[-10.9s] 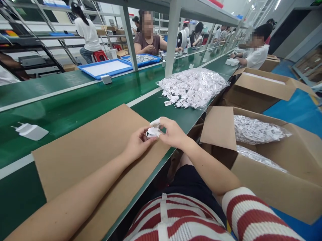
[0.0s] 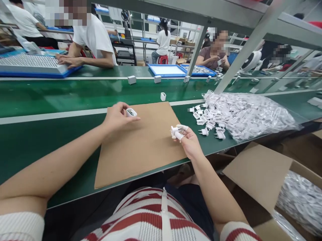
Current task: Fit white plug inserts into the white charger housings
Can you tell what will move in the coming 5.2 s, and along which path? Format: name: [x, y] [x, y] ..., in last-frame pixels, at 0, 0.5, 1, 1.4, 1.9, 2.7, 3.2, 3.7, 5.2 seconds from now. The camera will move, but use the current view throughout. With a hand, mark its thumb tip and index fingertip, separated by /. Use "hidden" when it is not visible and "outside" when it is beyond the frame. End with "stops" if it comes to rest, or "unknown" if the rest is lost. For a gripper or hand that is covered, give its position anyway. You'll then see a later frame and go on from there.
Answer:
white charger housing: [115, 105] [142, 128] [141, 129] [137, 129] [141, 129] [115, 95] [112, 95] [104, 94] [104, 94]
white plug insert: [177, 133] [169, 135] [157, 130] [144, 129] [149, 130] [112, 92] [105, 92] [98, 92] hidden
white charger housing: [163, 96] [163, 96] [163, 96] [163, 96] [163, 96] [163, 96] [123, 97] [160, 121] [162, 121]
white plug insert: hidden hidden hidden hidden hidden [193, 108] [180, 108] [172, 126] [165, 118]
right hand: [176, 132]/[177, 127] [169, 137]/[172, 129] [162, 130]/[165, 126] [158, 132]/[150, 126] [160, 135]/[152, 131] [191, 113]/[187, 108] [180, 111]/[178, 104] [177, 130]/[172, 126] [167, 124]/[160, 119]

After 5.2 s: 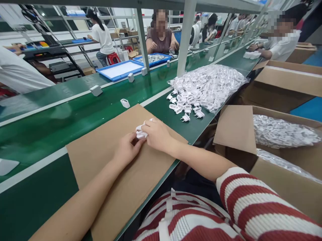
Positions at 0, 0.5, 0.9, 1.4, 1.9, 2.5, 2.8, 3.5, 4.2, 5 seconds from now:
white charger housing: [140, 135] [142, 134] [143, 135] [142, 134] [80, 123] [45, 136] stops
white plug insert: [142, 130] [143, 131] [144, 131] [143, 130] [73, 121] [37, 134] stops
white charger housing: [125, 103] [125, 103] [125, 103] [125, 103] [125, 103] [125, 103] [94, 122] [141, 139] [136, 140] [79, 136]
white plug insert: hidden hidden hidden hidden hidden [174, 123] [176, 129] [164, 139] [138, 137] [71, 134]
left hand: [145, 138]/[140, 141] [144, 137]/[138, 142] [147, 137]/[145, 136] [145, 137]/[139, 142] [90, 126]/[87, 125] [84, 123]/[85, 116] [112, 122]/[105, 119] [151, 139]/[148, 133] [149, 139]/[148, 138] [107, 124]/[104, 124]
right hand: [148, 132]/[139, 130] [146, 132]/[139, 131] [152, 130]/[140, 130] [148, 132]/[141, 131] [185, 122]/[178, 119] [177, 119]/[174, 119] [170, 126]/[168, 122] [164, 139]/[163, 132] [153, 136]/[142, 136] [176, 123]/[177, 118]

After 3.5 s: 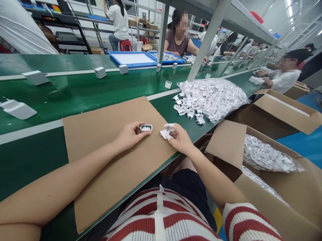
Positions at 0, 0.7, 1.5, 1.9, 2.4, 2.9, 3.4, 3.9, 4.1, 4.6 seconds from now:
white charger housing: [146, 128] [140, 128] [87, 110] [70, 95] [69, 94] [69, 94] [69, 94] [69, 94] [69, 94] hidden
white plug insert: [166, 134] [143, 126] [80, 105] [66, 91] [62, 89] [62, 89] [62, 89] [62, 89] [62, 89] hidden
white charger housing: [168, 84] [168, 84] [168, 84] [168, 84] [168, 84] [151, 82] [165, 123] [152, 130] [149, 130] [155, 128]
white plug insert: hidden hidden hidden [178, 117] [171, 116] [170, 115] [176, 113] [154, 125] [152, 126] [151, 125]
left hand: [151, 133]/[149, 126] [149, 132]/[147, 131] [109, 108]/[105, 107] [85, 98]/[68, 97] [128, 90]/[124, 77] [144, 92]/[140, 85] [153, 129]/[148, 117] [157, 132]/[152, 125] [156, 132]/[153, 125] [151, 131]/[142, 135]
right hand: [164, 135]/[164, 129] [154, 130]/[143, 127] [176, 123]/[178, 119] [180, 122]/[175, 118] [172, 121]/[168, 114] [171, 117]/[168, 113] [177, 113]/[174, 111] [156, 126]/[152, 120] [154, 127]/[149, 123] [156, 129]/[148, 126]

